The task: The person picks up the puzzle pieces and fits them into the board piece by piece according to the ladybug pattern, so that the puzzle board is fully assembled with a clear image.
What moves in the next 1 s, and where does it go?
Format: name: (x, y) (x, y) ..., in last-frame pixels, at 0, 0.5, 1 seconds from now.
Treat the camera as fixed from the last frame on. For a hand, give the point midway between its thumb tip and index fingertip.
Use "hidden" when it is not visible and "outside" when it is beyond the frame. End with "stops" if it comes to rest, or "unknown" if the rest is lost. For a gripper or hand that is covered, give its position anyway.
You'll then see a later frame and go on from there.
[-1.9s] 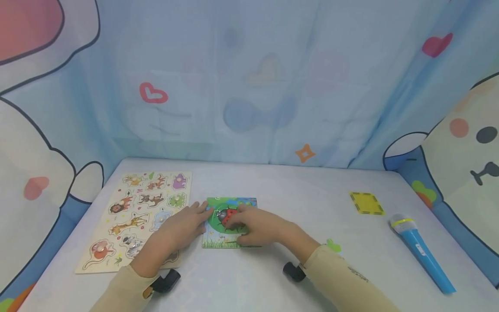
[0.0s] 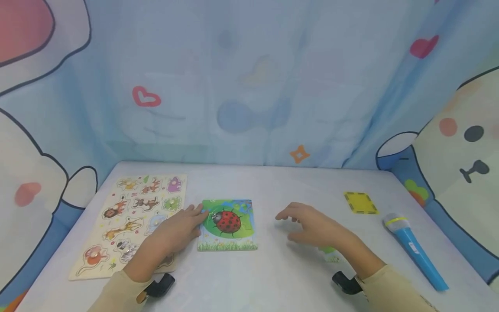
green and white puzzle piece: (331, 254) (328, 249) (326, 245)
right hand: (295, 226) (325, 237) (336, 247)

